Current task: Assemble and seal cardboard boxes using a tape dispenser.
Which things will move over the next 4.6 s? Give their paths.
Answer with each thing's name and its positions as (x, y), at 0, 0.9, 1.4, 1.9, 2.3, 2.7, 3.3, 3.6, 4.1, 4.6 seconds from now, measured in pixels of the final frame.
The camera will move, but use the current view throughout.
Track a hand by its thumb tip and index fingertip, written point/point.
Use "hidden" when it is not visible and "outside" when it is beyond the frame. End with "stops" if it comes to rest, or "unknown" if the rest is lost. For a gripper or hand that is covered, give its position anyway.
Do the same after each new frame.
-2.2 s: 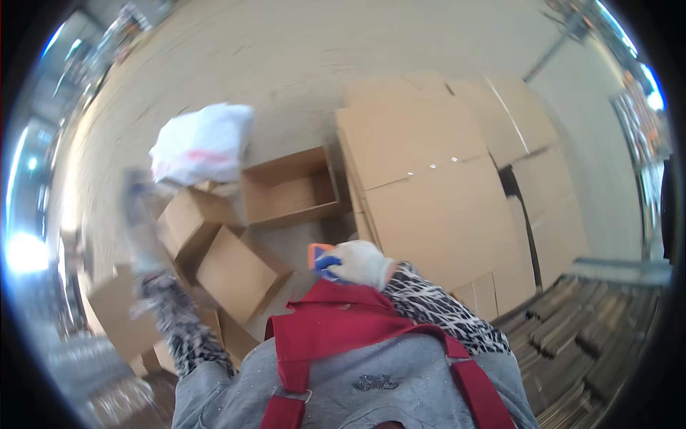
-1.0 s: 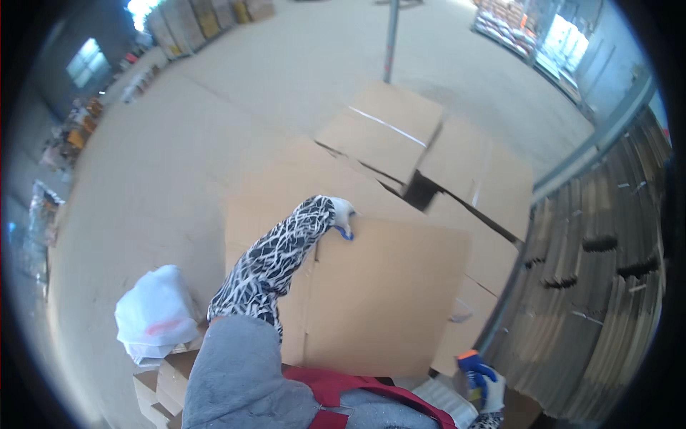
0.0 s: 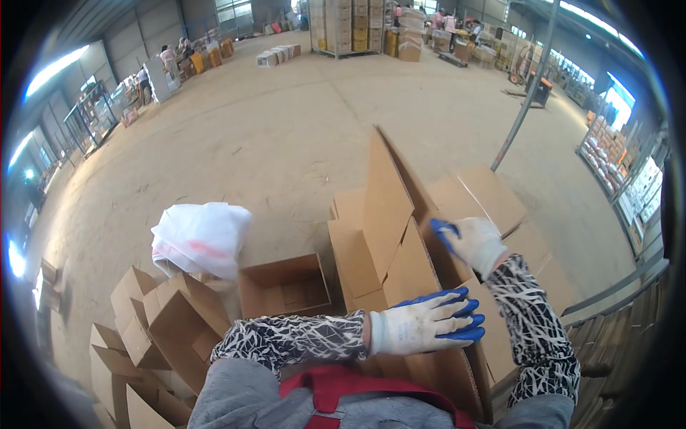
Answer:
blue and orange tape dispenser: (448, 234) (529, 282) (527, 281) (524, 278) (492, 297) (444, 275) (445, 278) (447, 270) (445, 251) (443, 264)
brown cardboard box: (416, 268) (452, 282) (444, 281) (423, 285) (432, 289) (420, 305) (422, 276) (422, 276) (422, 276) (416, 284)
left hand: (441, 340)/(476, 332) (452, 383)/(453, 344) (418, 324)/(413, 305) (409, 275)/(406, 259) (445, 200)/(433, 179) (444, 205)/(429, 205) (435, 244)/(433, 260) (431, 239)/(427, 236) (404, 177)/(402, 175) (421, 205)/(408, 200)
right hand: (437, 227)/(454, 236) (515, 299)/(524, 289) (510, 302)/(518, 295) (488, 309)/(502, 301) (471, 334)/(471, 316) (457, 310)/(454, 295) (448, 320)/(448, 307) (454, 308)/(449, 297) (461, 273)/(451, 268) (455, 286)/(451, 275)

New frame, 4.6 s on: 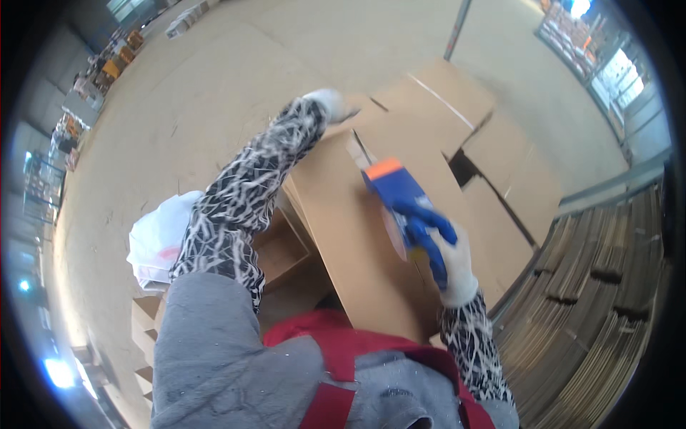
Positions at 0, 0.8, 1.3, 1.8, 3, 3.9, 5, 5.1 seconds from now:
blue and orange tape dispenser: (399, 203) (441, 343) (452, 310) (243, 366) (439, 347) (508, 235) (523, 219) (521, 218)
brown cardboard box: (375, 231) (391, 252) (385, 222) (170, 376) hidden hidden hidden hidden
brown cardboard box: hidden hidden hidden (419, 245) (384, 236) (401, 276) (420, 242) (418, 242)
left hand: (358, 120)/(343, 119) (443, 322)/(476, 294) (326, 139)/(306, 137) (112, 390)/(104, 391) (393, 200)/(394, 175) (428, 299)/(473, 295) (419, 316)/(420, 272) (439, 342)/(440, 296)
right hand: (422, 231)/(414, 212) (446, 363)/(443, 349) (445, 304)/(451, 302) (264, 364)/(258, 359) (445, 351)/(446, 345) (521, 236)/(510, 226) (511, 247)/(518, 228) (508, 248)/(515, 229)

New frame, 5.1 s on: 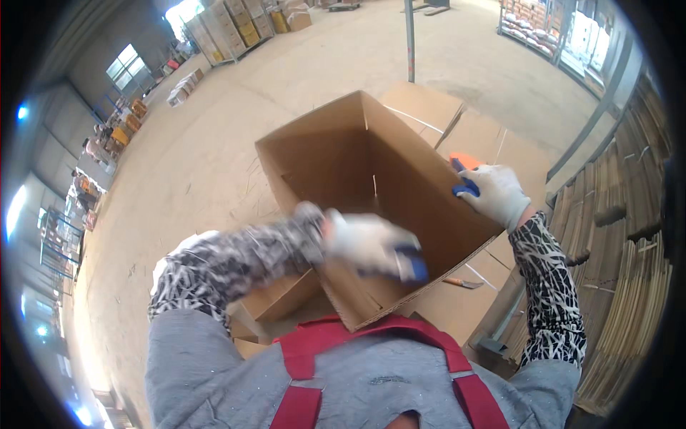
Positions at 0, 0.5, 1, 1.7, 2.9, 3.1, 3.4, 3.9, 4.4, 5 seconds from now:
blue and orange tape dispenser: (464, 167) (469, 167) (451, 184) (390, 169) (368, 186) (374, 190) (396, 243) (427, 322) (412, 312) (273, 317)
brown cardboard box: (377, 204) (379, 199) (360, 214) (376, 221) (353, 203) (355, 203) (370, 220) (383, 224) (348, 215) (159, 334)
left hand: (407, 277)/(410, 249) (374, 260)/(366, 242) (347, 208)/(341, 197) (370, 136)/(359, 138) (339, 158)/(338, 156) (348, 137)/(342, 132) (368, 134)/(356, 137) (420, 296)/(449, 255) (311, 144)/(300, 144) (144, 397)/(144, 403)
right hand: (461, 195)/(465, 180) (462, 192)/(469, 182) (425, 227)/(435, 209) (404, 218)/(397, 199) (383, 197)/(380, 193) (388, 205)/(384, 198) (425, 279)/(419, 261) (437, 349)/(433, 333) (414, 307)/(416, 307) (276, 322)/(273, 321)

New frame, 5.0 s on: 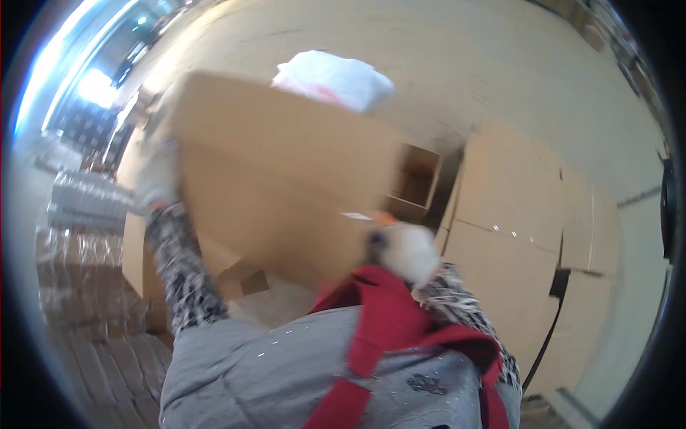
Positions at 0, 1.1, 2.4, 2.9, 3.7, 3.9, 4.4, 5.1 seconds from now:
blue and orange tape dispenser: (378, 234) (430, 365) (572, 269) (615, 340) (588, 343) (582, 350) (585, 356) (553, 330)
brown cardboard box: (498, 290) (483, 273) (540, 292) (563, 321) (531, 297) (535, 293) (546, 308) (516, 279)
left hand: (169, 158)/(164, 160) (508, 261)/(529, 250) (490, 338)/(514, 354) (520, 255)/(549, 235) (453, 297)/(446, 282) (474, 294)/(488, 268) (585, 197)/(585, 176) (577, 152)/(580, 128)
right hand: (375, 241)/(373, 235) (431, 374)/(430, 369) (576, 258)/(567, 276) (598, 352)/(601, 351) (565, 347)/(570, 348) (560, 352)/(565, 352) (560, 362)/(570, 357) (513, 333)/(528, 323)

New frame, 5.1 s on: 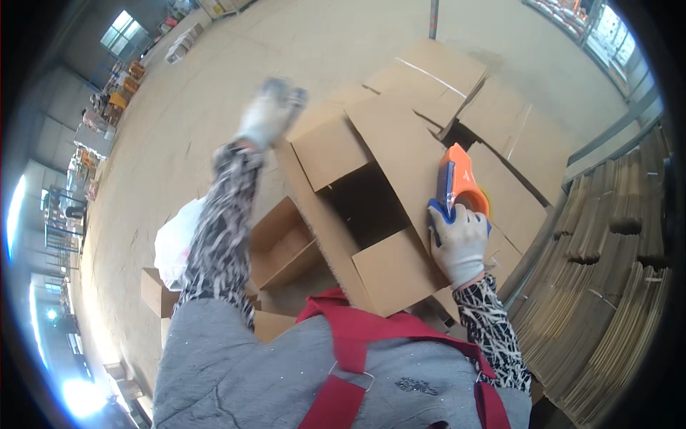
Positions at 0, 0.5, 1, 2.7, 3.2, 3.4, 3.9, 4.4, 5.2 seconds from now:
blue and orange tape dispenser: (459, 184) (406, 156) (399, 178) (441, 312) (424, 296) (491, 277) (263, 343) (426, 262) (446, 335)
brown cardboard box: (375, 209) (388, 210) (379, 198) (393, 213) (370, 208) (389, 216) (176, 377) hidden hidden
brown cardboard box: hidden hidden hidden hidden hidden hidden (347, 238) (366, 194) (384, 197)
left hand: (300, 93)/(289, 76) (391, 115)/(376, 105) (389, 147)/(375, 168) (444, 288)/(476, 254) (340, 114)/(332, 116) (308, 154)/(300, 164) (97, 374)/(88, 374) (373, 244)/(369, 214) (390, 168)/(391, 152)
right hand: (434, 230)/(431, 211) (426, 213)/(414, 193) (415, 220)/(409, 207) (446, 335)/(445, 320) (435, 295)/(436, 291) (470, 246)/(469, 235) (280, 332)/(265, 333) (434, 267)/(429, 259) (453, 342)/(454, 334)

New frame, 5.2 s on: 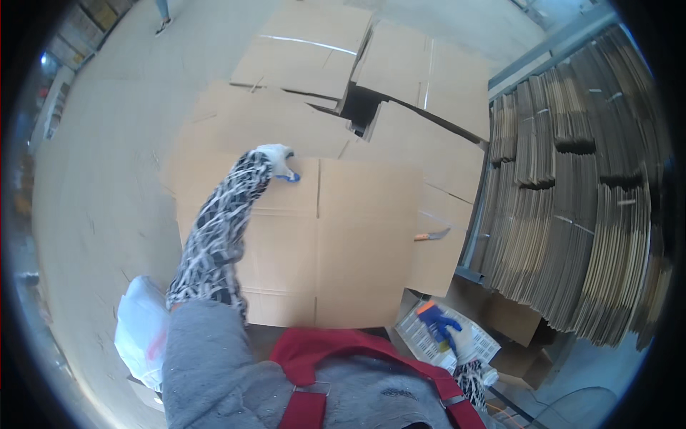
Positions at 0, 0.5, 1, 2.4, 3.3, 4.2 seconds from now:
blue and orange tape dispenser: (435, 322) (493, 218) (271, 221) (364, 105) (323, 145) (303, 234)
brown cardboard box: (305, 241) (349, 391) (295, 361) (339, 315) (285, 277) (289, 274)
left hand: (292, 180)/(286, 156) (264, 268)/(277, 235) (372, 344)/(404, 328) (417, 358)/(400, 324) (143, 181)/(128, 154) (266, 201)/(268, 223)
right hand: (445, 326)/(442, 317) (507, 222)/(497, 210) (242, 240)/(286, 210) (352, 115)/(367, 114) (316, 215)/(308, 200) (351, 282)/(331, 264)

